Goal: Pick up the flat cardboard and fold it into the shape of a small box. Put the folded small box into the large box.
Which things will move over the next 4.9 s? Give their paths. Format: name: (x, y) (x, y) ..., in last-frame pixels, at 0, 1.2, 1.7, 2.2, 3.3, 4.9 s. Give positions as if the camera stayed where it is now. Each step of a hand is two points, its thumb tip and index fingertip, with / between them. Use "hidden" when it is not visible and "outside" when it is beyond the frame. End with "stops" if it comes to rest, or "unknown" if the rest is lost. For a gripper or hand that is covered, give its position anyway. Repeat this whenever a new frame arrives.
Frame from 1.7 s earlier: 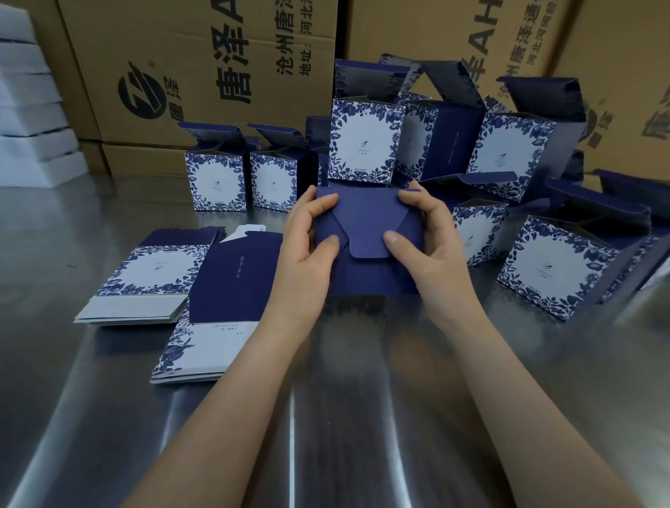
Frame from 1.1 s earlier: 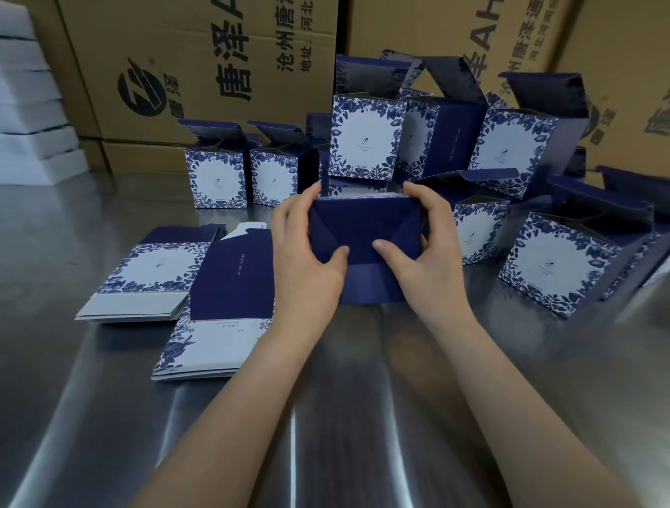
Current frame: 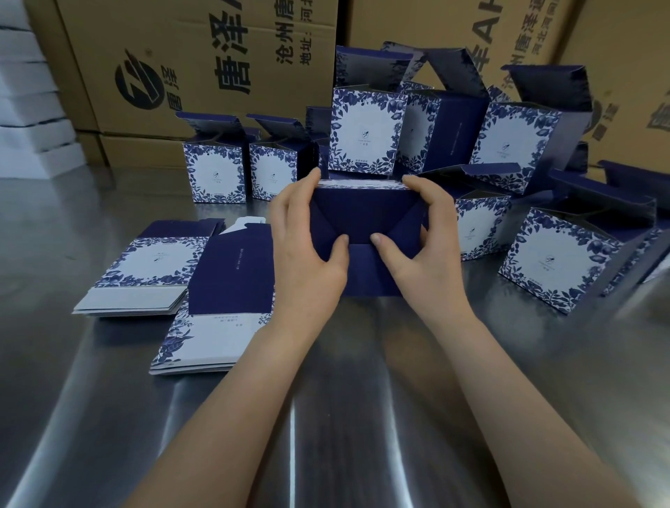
navy and white floral cardboard box: (367, 233) (354, 234) (365, 258) (356, 215) (338, 216) (372, 222)
left hand: (341, 238)/(316, 174) (329, 220)/(329, 212) (324, 215)/(338, 201) (308, 193)/(237, 194) (370, 251)/(309, 178) (324, 266)/(324, 240)
right hand: (376, 233)/(405, 181) (389, 224)/(385, 210) (402, 214)/(400, 201) (424, 223)/(424, 206) (345, 238)/(385, 182) (357, 243)/(336, 236)

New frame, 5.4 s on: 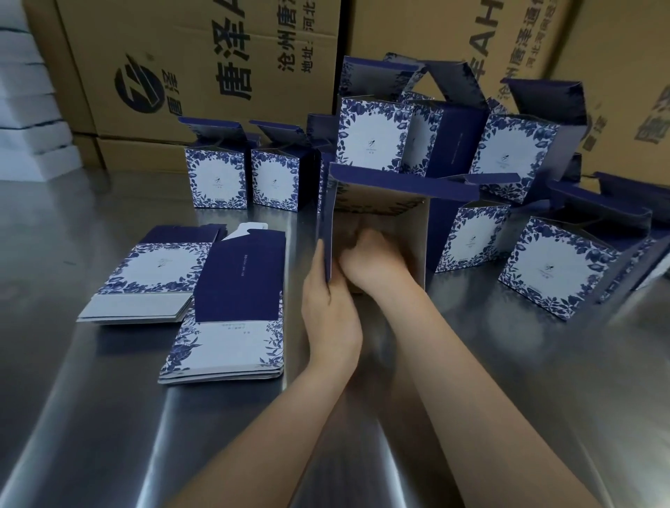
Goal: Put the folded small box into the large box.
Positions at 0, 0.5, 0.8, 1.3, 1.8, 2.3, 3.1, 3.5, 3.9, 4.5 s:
navy and white floral cardboard box: (379, 230) (394, 228) (381, 235) (376, 229) (373, 230) (370, 231) (359, 219) (358, 228) (379, 250) (374, 278)
left hand: (326, 263)/(318, 236) (332, 266)/(337, 264) (327, 266)/(332, 261) (322, 264)/(325, 254) (319, 265)/(317, 251) (317, 264)/(319, 256) (313, 258)/(302, 224) (309, 246)/(293, 207) (333, 241)/(323, 197) (333, 242)/(351, 225)
right hand: (343, 248)/(339, 252) (339, 270)/(338, 272) (335, 264)/(339, 279) (326, 260)/(329, 269) (327, 253)/(334, 271) (345, 257)/(344, 273) (353, 217)/(323, 199) (453, 205)/(438, 174) (422, 207)/(413, 174) (397, 235)/(397, 197)

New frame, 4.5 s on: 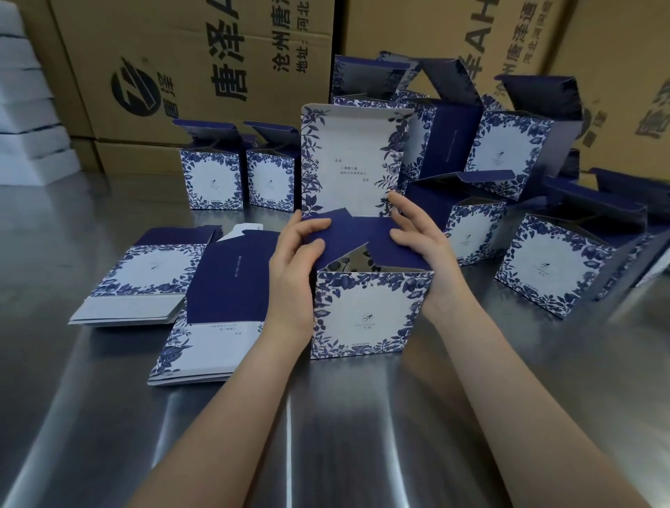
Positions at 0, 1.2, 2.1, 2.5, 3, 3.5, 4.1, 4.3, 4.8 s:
left hand: (322, 242)/(340, 225) (320, 242)/(328, 239) (320, 248)/(321, 250) (324, 257)/(325, 246) (322, 241)/(335, 235) (311, 233)/(309, 193) (311, 233)/(319, 222) (304, 230)/(321, 224) (318, 234)/(317, 210)
right hand: (388, 234)/(387, 195) (390, 236)/(386, 231) (393, 250)/(387, 240) (395, 255)/(384, 238) (394, 249)/(378, 233) (396, 241)/(399, 196) (406, 232)/(389, 228) (405, 233)/(388, 230) (406, 228)/(402, 225)

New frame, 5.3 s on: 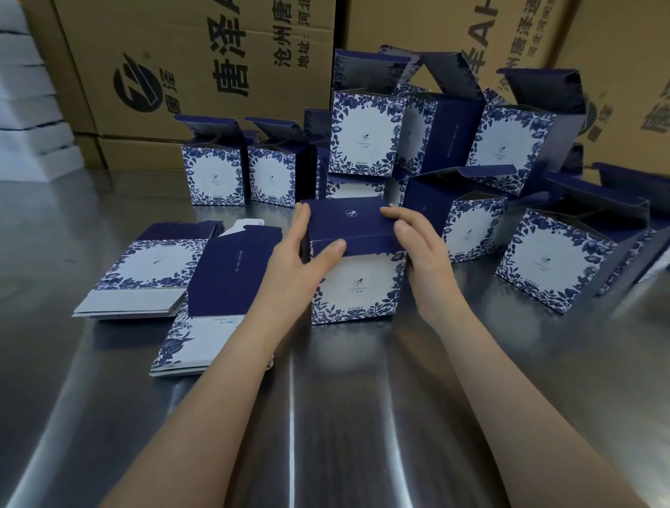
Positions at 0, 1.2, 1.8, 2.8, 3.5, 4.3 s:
navy and white floral cardboard box: (356, 260) (348, 255) (349, 256) (349, 254) (348, 254) (344, 242)
left hand: (344, 241)/(307, 206) (327, 236)/(336, 224) (335, 237)/(336, 227) (326, 233)/(334, 222) (320, 234)/(328, 220) (324, 242)/(311, 209)
right hand: (392, 223)/(379, 211) (377, 237)/(376, 225) (371, 239)/(376, 226) (379, 236)/(374, 224) (381, 234)/(374, 223) (349, 246)/(351, 218)

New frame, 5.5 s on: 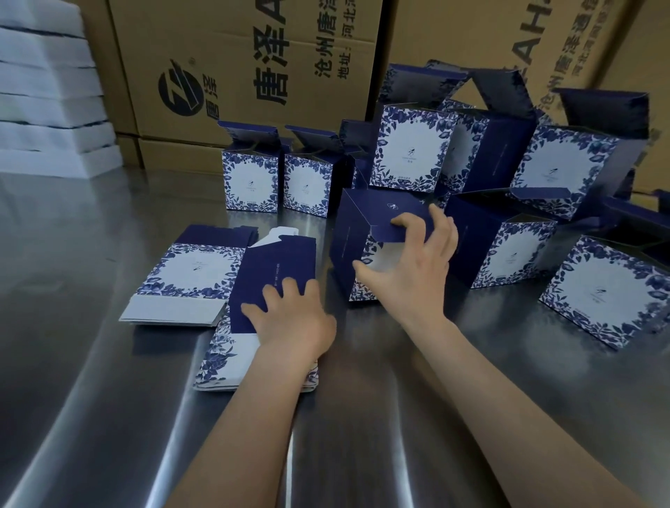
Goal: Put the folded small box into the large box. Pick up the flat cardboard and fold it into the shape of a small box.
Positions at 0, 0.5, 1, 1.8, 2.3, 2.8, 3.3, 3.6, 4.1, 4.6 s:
navy and white floral cardboard box: (379, 241) (319, 216) (314, 203) (289, 188) (315, 196) stops
navy and white floral flat box blank: (240, 286) (240, 286) (240, 286) (240, 286) (240, 286) (236, 287) (232, 311) (239, 310) (331, 288) (396, 245)
left hand: (322, 308)/(310, 279) (321, 306)/(310, 281) (321, 306)/(310, 283) (323, 306)/(309, 274) (300, 266)/(288, 251) (192, 291)/(157, 280) (177, 308)/(139, 308) (195, 304)/(160, 296) (285, 268)/(265, 246) (331, 255)/(324, 219)
right hand: (355, 264)/(394, 222) (303, 235)/(328, 193) (321, 238)/(325, 178) (305, 242)/(308, 211) (315, 269)/(311, 251) (309, 291)/(310, 268) (312, 317)/(315, 292) (311, 327)/(324, 290) (415, 303)/(391, 276) (480, 252)/(468, 232)

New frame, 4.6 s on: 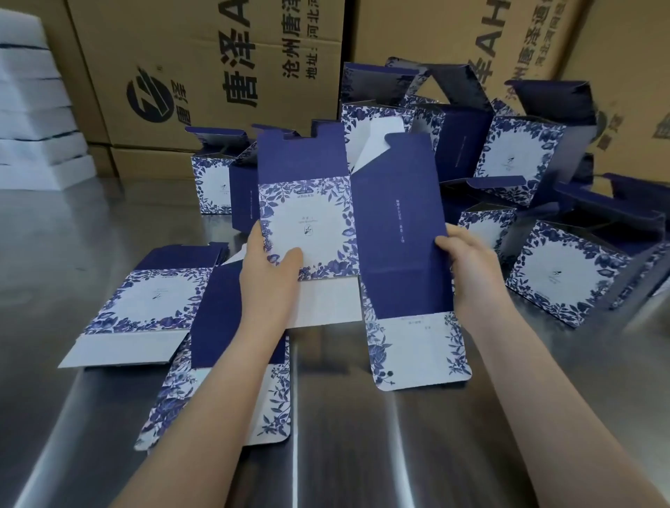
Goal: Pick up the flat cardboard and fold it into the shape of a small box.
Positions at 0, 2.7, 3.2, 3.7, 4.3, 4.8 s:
navy and white floral flat box blank: (356, 239) (340, 267) (343, 262) (341, 220) (361, 209) (378, 210)
right hand: (436, 242)/(421, 223) (336, 245)/(357, 183) (353, 238)/(363, 193) (398, 222)/(408, 188) (419, 210)/(421, 172) (435, 217)/(448, 170)

